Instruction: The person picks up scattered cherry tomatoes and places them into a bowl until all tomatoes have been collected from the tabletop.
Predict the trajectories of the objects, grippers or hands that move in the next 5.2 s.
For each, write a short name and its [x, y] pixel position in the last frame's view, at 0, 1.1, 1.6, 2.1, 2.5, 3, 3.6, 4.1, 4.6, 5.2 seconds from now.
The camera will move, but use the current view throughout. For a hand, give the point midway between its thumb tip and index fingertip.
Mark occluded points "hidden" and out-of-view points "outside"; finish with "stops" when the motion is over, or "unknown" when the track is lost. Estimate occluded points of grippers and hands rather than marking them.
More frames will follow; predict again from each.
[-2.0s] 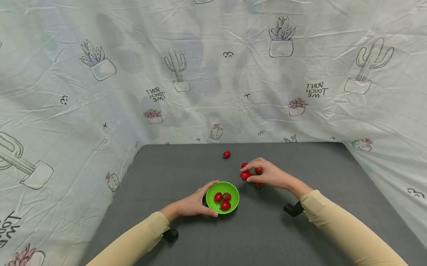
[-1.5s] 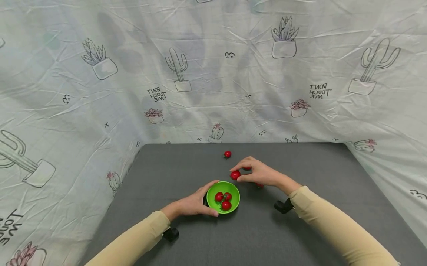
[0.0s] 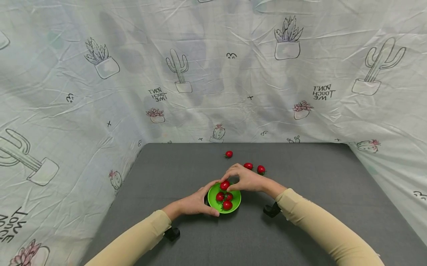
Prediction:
right hand: [222, 188] [235, 173] [251, 163] [260, 161] [262, 162] [263, 166] [260, 172] [259, 171] [259, 170] [261, 168]

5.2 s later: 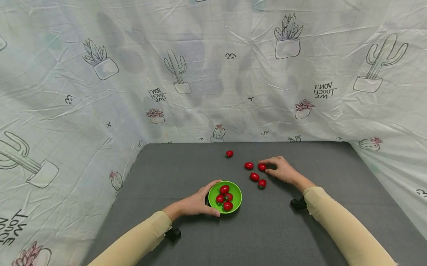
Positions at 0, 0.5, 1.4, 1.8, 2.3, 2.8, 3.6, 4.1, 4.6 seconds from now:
red cherry tomato: [262, 168] [262, 167] [262, 160] [259, 161] [256, 163] [249, 168] [239, 177] [235, 185] [232, 187]
right hand: [262, 167] [261, 167] [260, 161] [257, 162] [253, 164] [247, 170] [237, 179] [233, 187] [231, 189]

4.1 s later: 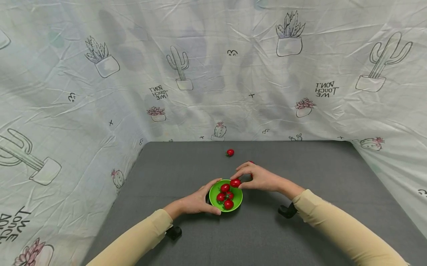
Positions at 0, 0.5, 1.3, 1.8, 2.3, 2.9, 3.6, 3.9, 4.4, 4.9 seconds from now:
red cherry tomato: [235, 183] [233, 185] [235, 193] stops
red cherry tomato: [263, 183] [263, 183] [263, 183] [263, 183] [263, 183] [263, 183] [269, 189] [269, 189] [269, 189] [270, 184]
left hand: [219, 195] [219, 196] [219, 195] [219, 195] [218, 195] [219, 196] [223, 203] stops
right hand: [233, 185] [231, 187] [238, 176] [251, 168] [260, 171] [263, 180] [267, 192] [267, 192] [267, 191] [267, 186]

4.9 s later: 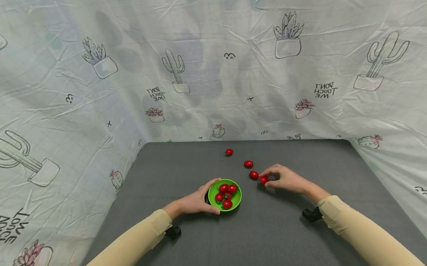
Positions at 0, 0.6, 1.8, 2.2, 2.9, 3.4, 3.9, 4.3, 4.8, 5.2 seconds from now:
red cherry tomato: [264, 180] [258, 178] [238, 178] [230, 181] [221, 188] [218, 193] stops
right hand: [261, 182] [255, 180] [234, 180] [227, 184] [218, 190] [216, 191] [221, 185] [232, 172] [243, 162] [247, 163]

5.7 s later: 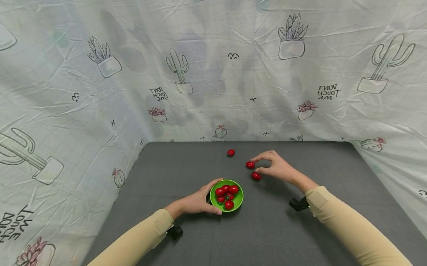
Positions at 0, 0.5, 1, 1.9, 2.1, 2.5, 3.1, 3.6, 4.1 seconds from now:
right hand: [253, 166] [255, 172] [256, 175] [254, 177] [254, 178] [253, 177] [253, 177] [254, 176] [253, 172]

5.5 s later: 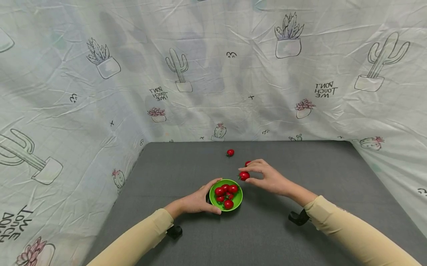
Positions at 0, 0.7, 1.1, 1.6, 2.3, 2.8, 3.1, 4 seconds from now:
red cherry tomato: [244, 176] [238, 188] [236, 192] [235, 194] stops
right hand: [241, 177] [234, 190] [232, 195] [232, 197] [234, 194] [242, 178] [248, 168] [252, 151]

